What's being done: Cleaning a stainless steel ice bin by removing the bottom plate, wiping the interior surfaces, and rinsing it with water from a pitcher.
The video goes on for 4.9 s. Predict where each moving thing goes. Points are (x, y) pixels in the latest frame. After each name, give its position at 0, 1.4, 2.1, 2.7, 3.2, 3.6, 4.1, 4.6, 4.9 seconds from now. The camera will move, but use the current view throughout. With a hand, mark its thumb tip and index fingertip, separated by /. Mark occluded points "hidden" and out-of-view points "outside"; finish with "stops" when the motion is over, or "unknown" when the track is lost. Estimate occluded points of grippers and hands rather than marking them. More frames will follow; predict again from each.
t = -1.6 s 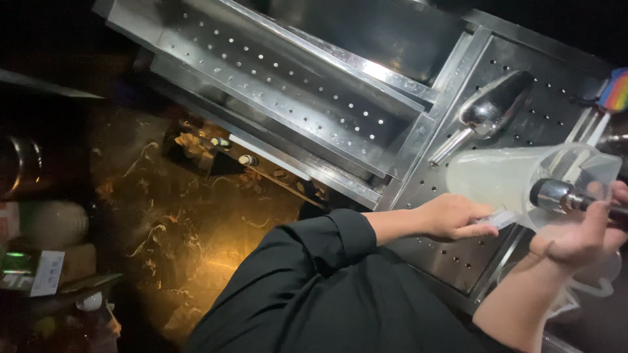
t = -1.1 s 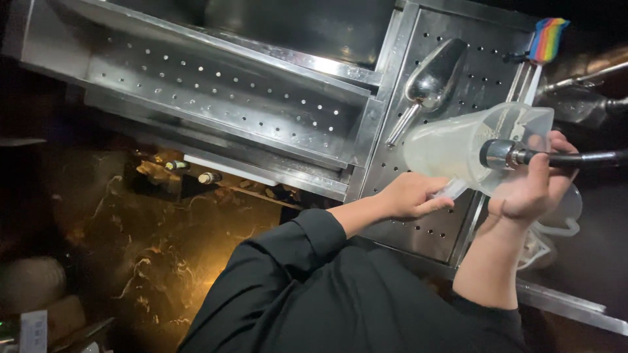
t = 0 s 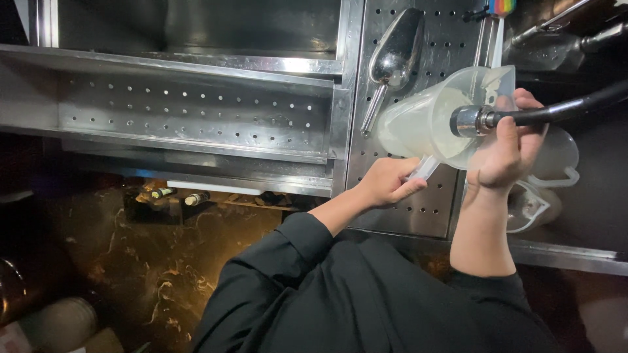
large translucent plastic pitcher: (444, 120) (437, 120) (445, 119) (442, 115) (434, 124) (436, 123) (436, 124) (426, 142) (347, 114)
black flexible faucet hose with chrome nozzle: (530, 117) (560, 116) (560, 116) (594, 143) (589, 172) (590, 156) stops
left hand: (424, 181)/(407, 180) (407, 177)/(397, 181) (412, 172)/(403, 174) (409, 170)/(401, 173) (393, 179)/(389, 183) (407, 194)/(403, 177) (326, 194)/(323, 184) (296, 191)/(293, 185) (250, 186)/(249, 181)
right hand: (505, 122)/(522, 104) outside outside outside (537, 164)/(561, 165) (420, 197)/(416, 177) (412, 174)/(398, 188) (427, 196)/(435, 209) (364, 172)/(368, 189)

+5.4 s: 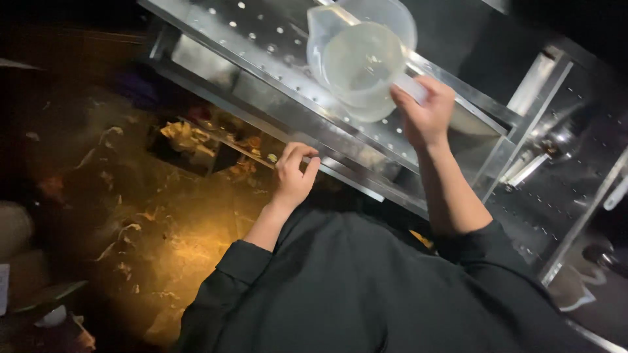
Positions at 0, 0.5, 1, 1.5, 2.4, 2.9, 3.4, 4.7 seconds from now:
large translucent plastic pitcher: (361, 57) (292, 34) (355, 79) (311, 57) (448, 134) (493, 188) (498, 196) (473, 153)
left hand: (318, 157)/(316, 155) (293, 133)/(291, 133) (312, 136)/(312, 137) (296, 148)/(295, 147) (343, 154)/(344, 156) (355, 159)/(356, 160) (357, 161)/(358, 161) (347, 157)/(348, 159)
right hand: (391, 89)/(405, 99) (317, 58)/(325, 50) (371, 92)/(378, 85) (330, 70)/(343, 66) (459, 151)/(475, 154) (507, 203)/(521, 223) (515, 212)/(525, 228) (481, 163)/(501, 173)

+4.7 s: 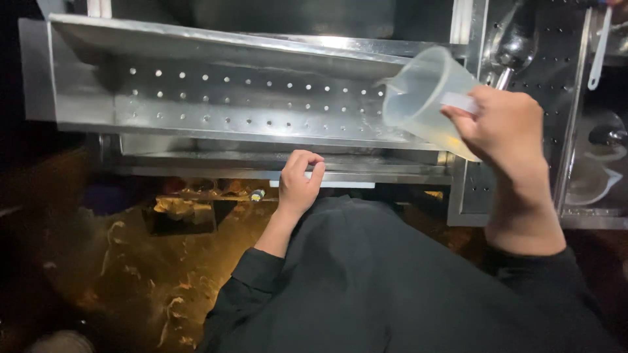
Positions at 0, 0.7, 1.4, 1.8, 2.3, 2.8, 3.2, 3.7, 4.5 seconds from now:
large translucent plastic pitcher: (434, 103) (255, 68) (487, 98) (498, 86) (496, 95) (546, 132) (565, 140) (589, 76) (579, 90)
left hand: (319, 163)/(321, 165) (270, 183)/(274, 180) (313, 168)/(316, 168) (317, 169)/(319, 170) (341, 171)/(343, 172) (425, 177)/(425, 179) (464, 179)/(462, 177) (460, 171)/(459, 170) (414, 177)/(409, 174)
right hand: (445, 110)/(469, 110) (250, 80)/(284, 65) (438, 118)/(471, 121) (466, 119)/(468, 132) (466, 123)/(482, 136) (579, 180)/(576, 192) (573, 182)/(566, 192) (555, 141)/(605, 133) (434, 176)/(433, 165)

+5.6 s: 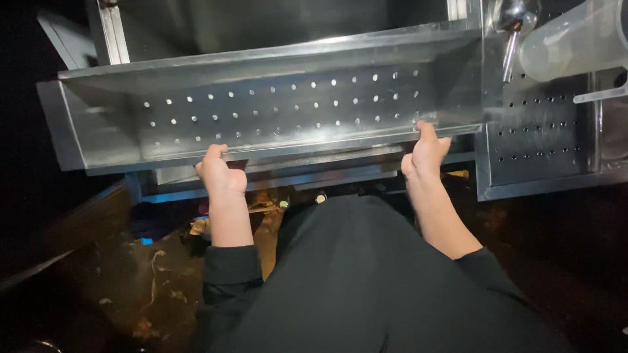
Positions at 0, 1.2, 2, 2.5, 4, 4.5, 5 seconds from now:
long perforated stainless steel tray: (275, 103) (284, 110) (291, 113) (292, 112) (306, 118) (305, 118) (300, 128)
left hand: (223, 149)/(211, 156) (221, 160)/(215, 166) (209, 167)/(199, 187) (206, 161)/(195, 177) (231, 152)/(218, 166) (235, 170)/(227, 182) (240, 194)/(233, 211)
right hand: (417, 131)/(437, 131) (458, 139)/(460, 148) (479, 152)/(478, 181) (479, 146)/(481, 181) (470, 108)/(484, 143) (476, 141)/(489, 162) (472, 154)/(472, 160)

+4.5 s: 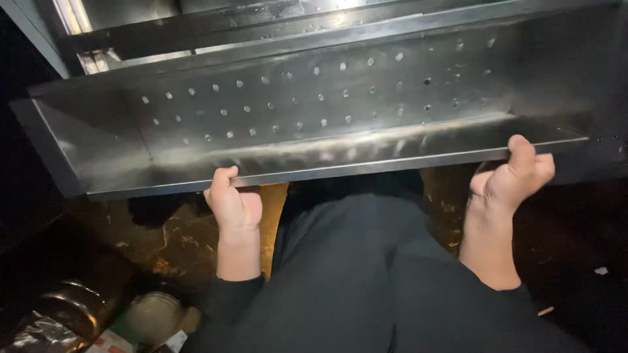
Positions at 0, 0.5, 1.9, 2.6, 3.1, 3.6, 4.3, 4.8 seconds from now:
long perforated stainless steel tray: (314, 103) (304, 166) (295, 171) (296, 141) (292, 168) (278, 82) outside outside
left hand: (235, 169)/(228, 185) (242, 191)/(236, 209) (235, 202)/(227, 189) (247, 187)/(242, 186) (254, 190)/(252, 191) (201, 102)/(192, 111) (183, 10)/(185, 24) outside/(196, 6)
right hand: (516, 136)/(527, 161) (511, 158)/(510, 164) (465, 169)/(456, 152) (484, 154)/(470, 146) (483, 159)/(475, 145) (518, 44)/(523, 27) outside outside

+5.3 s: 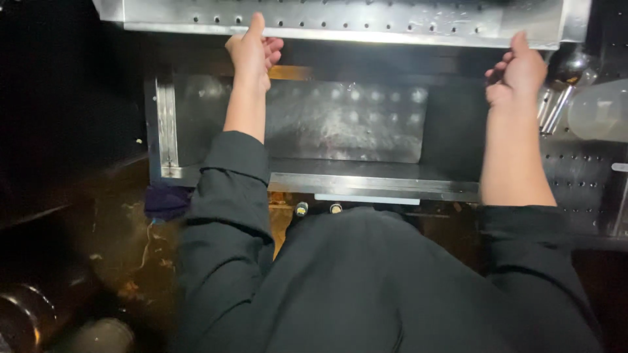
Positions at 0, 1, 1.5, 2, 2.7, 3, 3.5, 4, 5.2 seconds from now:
large translucent plastic pitcher: (601, 110) (601, 110) (601, 110) (601, 110) (583, 141) (369, 138) (393, 123) (358, 136) (291, 138)
long perforated stainless steel tray: (343, 15) (357, 20) (358, 39) stops
left hand: (257, 15)/(263, 33) (266, 36)/(274, 55) (243, 70)/(260, 83) (291, 156)/(300, 140) (283, 177)/(289, 168) (213, 152)/(217, 150) (195, 149)/(201, 147) (182, 144)/(191, 145) (213, 148)/(214, 143)
right hand: (522, 28)/(513, 46) (482, 50)/(478, 64) (498, 96)/(495, 102) outside (594, 216)/(564, 207) (384, 153)/(395, 162) (382, 127)/(398, 132) (359, 147)/(362, 146) (323, 175)/(331, 131)

